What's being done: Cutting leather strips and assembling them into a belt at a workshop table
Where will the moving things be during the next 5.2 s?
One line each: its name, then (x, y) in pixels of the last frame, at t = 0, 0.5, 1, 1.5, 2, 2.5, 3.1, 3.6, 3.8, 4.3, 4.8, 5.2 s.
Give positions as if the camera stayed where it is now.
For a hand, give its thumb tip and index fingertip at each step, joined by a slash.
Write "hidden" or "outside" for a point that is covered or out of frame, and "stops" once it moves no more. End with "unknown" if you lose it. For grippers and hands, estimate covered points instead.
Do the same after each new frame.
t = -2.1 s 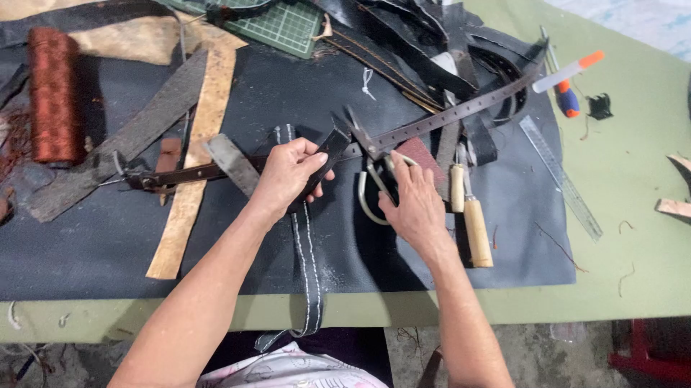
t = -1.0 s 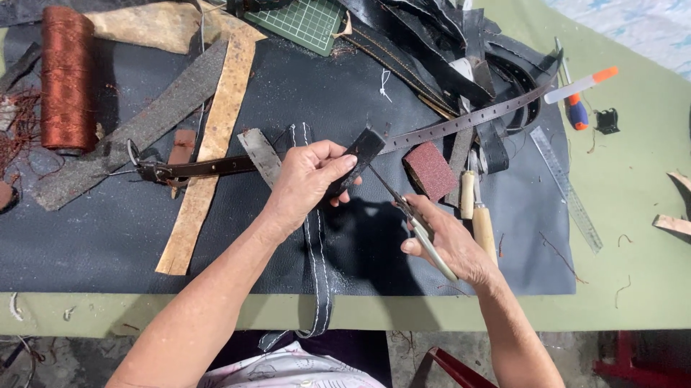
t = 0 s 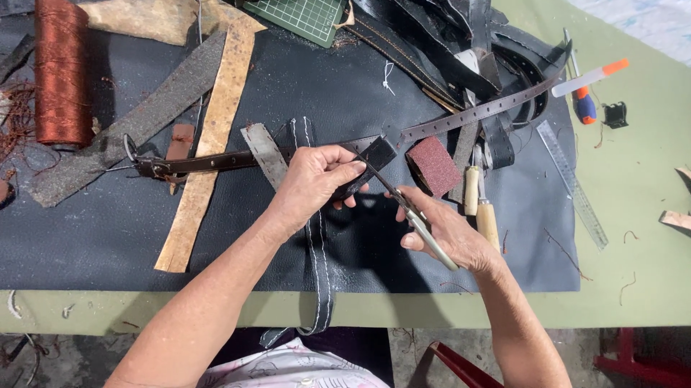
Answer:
metal scissors with pale handles: (408, 210) (404, 212) (403, 215) (401, 215) (400, 214) (402, 216) (403, 218) (405, 219) (406, 220) (401, 216) (447, 177) (433, 193)
black leather strip with grey underside: (268, 157) (267, 156) (268, 157) (270, 156) (272, 157) (273, 157) (275, 163) (279, 162) (273, 168) (275, 160) (272, 160) (281, 176)
left hand: (364, 166)/(366, 168) (364, 169)/(364, 171) (364, 172)/(368, 175) (364, 179)/(367, 185) (365, 178)/(369, 182) (367, 186)/(373, 189) (369, 191)/(376, 194) (371, 189)/(376, 193) (376, 190)/(380, 189) (372, 188)/(370, 193) (368, 178)/(364, 186) (389, 202)/(383, 209)
right hand: (395, 239)/(390, 195) (385, 240)/(385, 200) (387, 234)/(386, 210) (384, 239)/(385, 200) (385, 243)/(384, 210) (383, 240)/(386, 215) (383, 241)/(386, 212) (386, 244)/(387, 207) (405, 241)/(389, 221) (392, 235)/(393, 226) (435, 194)/(451, 166) (433, 182)/(431, 158)

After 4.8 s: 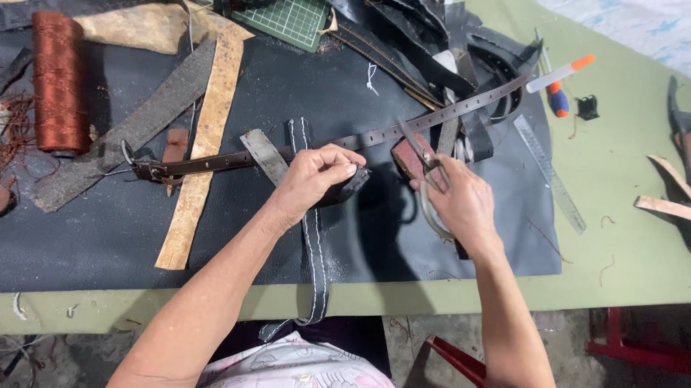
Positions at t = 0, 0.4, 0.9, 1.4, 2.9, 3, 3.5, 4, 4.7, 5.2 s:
metal scissors with pale handles: (430, 169) (416, 183) (459, 190) (459, 190) (459, 190) (440, 176) (437, 180) (402, 205) (389, 200) (388, 204)
black leather strip with grey underside: (266, 156) (275, 169) (372, 175) hidden (245, 200) stops
small black leather piece: hidden hidden hidden (358, 125) (354, 144) (346, 142) (336, 138) (342, 145) stops
left hand: (356, 172)/(352, 180) (375, 192)/(371, 199) (389, 124)/(383, 138) (288, 64)/(276, 68) (357, 161)/(342, 158) (355, 159)/(346, 162) (352, 153)/(344, 156) (359, 161)/(354, 157) (358, 158)/(357, 154) (362, 165)/(360, 156)
right hand: (419, 186)/(433, 159) (415, 172)/(413, 151) (395, 111)/(374, 94) (371, 116)/(373, 110) (380, 144)/(384, 125) (414, 169)/(422, 143) (437, 208)/(444, 165) (378, 232)/(403, 184) (363, 231)/(387, 180) (361, 237)/(387, 185)

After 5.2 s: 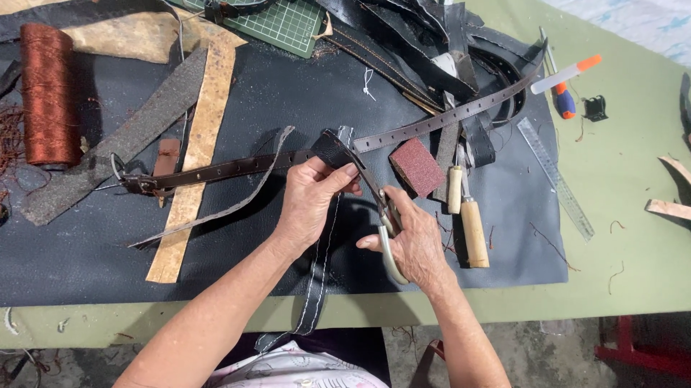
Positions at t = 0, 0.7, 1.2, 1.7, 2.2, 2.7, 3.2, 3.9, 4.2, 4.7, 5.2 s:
metal scissors with pale handles: (383, 211) (383, 212) (384, 214) (405, 209) (398, 209) (388, 215) (386, 215) (390, 217) (388, 216) (380, 207) (403, 204)
small black leather piece: (333, 151) (338, 158) (343, 161) (341, 151) (369, 180) (358, 187) (358, 190) (363, 193) (358, 184) (353, 188) (349, 178)
left hand: (356, 171)/(354, 162) (361, 177)/(361, 170) (364, 181)/(362, 173) (353, 161)/(364, 177) (380, 189)/(367, 213) (364, 175)/(365, 182) (365, 177)/(367, 181) (374, 184)/(372, 187) (370, 184)/(367, 183) (366, 182)/(364, 186) (366, 183)/(359, 178)
right hand: (356, 245)/(383, 191) (352, 244)/(382, 190) (356, 241)/(377, 198) (378, 246)/(401, 187) (371, 243)/(392, 183) (361, 247)/(381, 189) (360, 242)/(378, 196) (370, 241)/(383, 208) (364, 251)/(380, 196) (348, 251)/(381, 185) (378, 231)/(390, 198)

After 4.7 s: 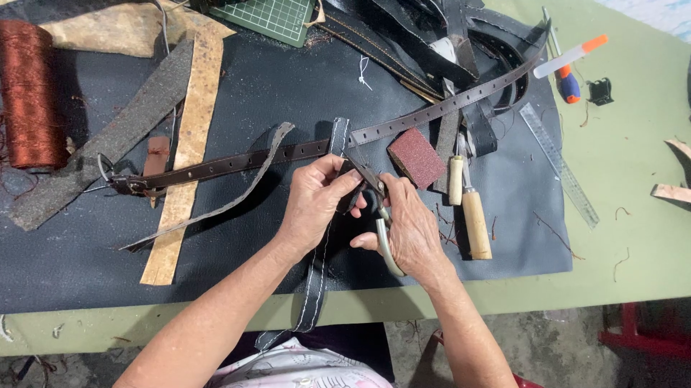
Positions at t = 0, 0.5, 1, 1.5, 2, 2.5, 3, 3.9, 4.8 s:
metal scissors with pale handles: (379, 199) (402, 196) (408, 206) (403, 207) (402, 209) (403, 189) (403, 198) (398, 206) (397, 204)
small black leather piece: (350, 181) (345, 171) (343, 173) (338, 180) (341, 183) (354, 190) (355, 180) (359, 197) (357, 200)
left hand: (363, 175)/(361, 179) (364, 176)/(356, 171) (362, 175)/(363, 173) (365, 190)/(368, 177) (372, 195)/(370, 181) (367, 207)/(360, 190) (356, 164)/(353, 156) (362, 176)/(363, 172) (364, 177)/(366, 177)
right hand: (347, 246)/(379, 177) (377, 225)/(389, 190) (379, 256)/(401, 187) (380, 256)/(396, 188) (381, 250)/(397, 198) (373, 205)/(381, 169) (371, 216)/(393, 171) (371, 242)/(389, 182) (370, 242)/(390, 181)

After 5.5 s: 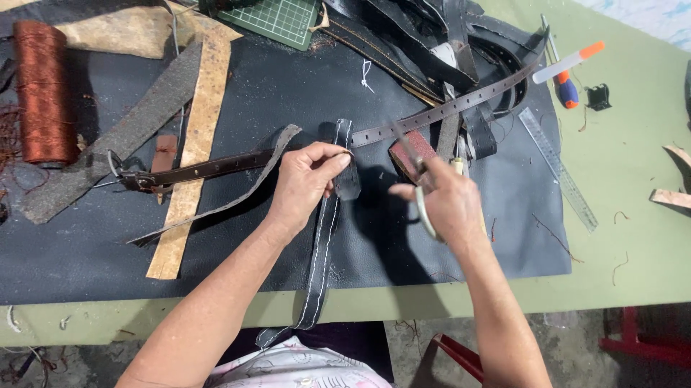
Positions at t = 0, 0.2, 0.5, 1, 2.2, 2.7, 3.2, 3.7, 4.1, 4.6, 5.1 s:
metal scissors with pale handles: (422, 175) (431, 166) (436, 177) stops
small black leather piece: (347, 178) (342, 160) (344, 144) (378, 122) (363, 133) (370, 139) (366, 139) (353, 133) (342, 137) (338, 139) (347, 141)
left hand: (349, 159)/(349, 154) (335, 149)/(336, 140) (331, 144)/(325, 138) (346, 157)/(335, 141) (358, 159)/(353, 145) (365, 165)/(358, 145) (361, 161)/(356, 150) (352, 161)/(351, 149) (346, 154)/(345, 139) stops
right hand: (390, 197)/(419, 176) (421, 179)/(439, 157) (395, 156)/(402, 135) (387, 121)/(389, 116) (366, 127)/(370, 127) (369, 129)/(373, 127) (371, 130)/(373, 130) (357, 127)/(366, 119) (346, 139)/(350, 124) (341, 140)/(345, 129) (354, 137)/(352, 137)

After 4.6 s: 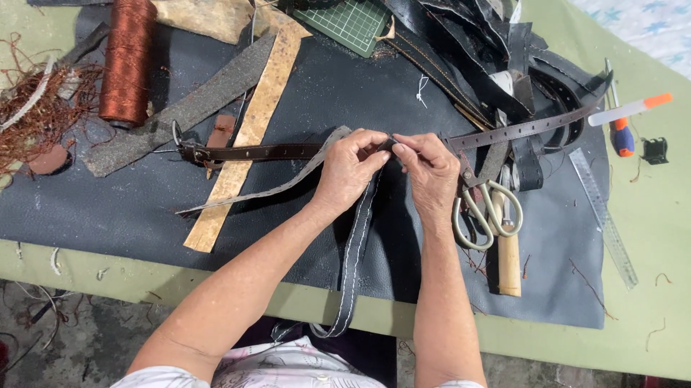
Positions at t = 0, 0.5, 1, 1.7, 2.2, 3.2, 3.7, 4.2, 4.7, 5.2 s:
small black leather piece: (388, 142) (396, 146) (389, 146) (387, 147) (378, 153) (373, 175) (393, 179) (383, 201) (398, 146) (389, 148)
black strap with white stitching: (353, 257) (346, 256) (347, 259) (348, 254) (357, 254) (363, 232) (363, 98) (326, 143) (394, 236) (388, 227)
left hand: (390, 155)/(391, 139) (394, 157)/(390, 143) (387, 152)/(386, 147) (385, 133)/(385, 130) (380, 131)/(376, 127) (389, 57)/(368, 83) (371, 38)/(352, 57) outside/(344, 10) (400, 154)/(393, 153) (386, 140)/(384, 141)
right hand: (392, 144)/(397, 133) (404, 143)/(401, 143) (398, 143)/(397, 143) (392, 148)/(392, 153) (380, 153)/(380, 154) (362, 166)/(360, 159) (386, 166)/(370, 164) (379, 198)/(373, 201) (403, 153)/(402, 146) (385, 152)/(382, 151)

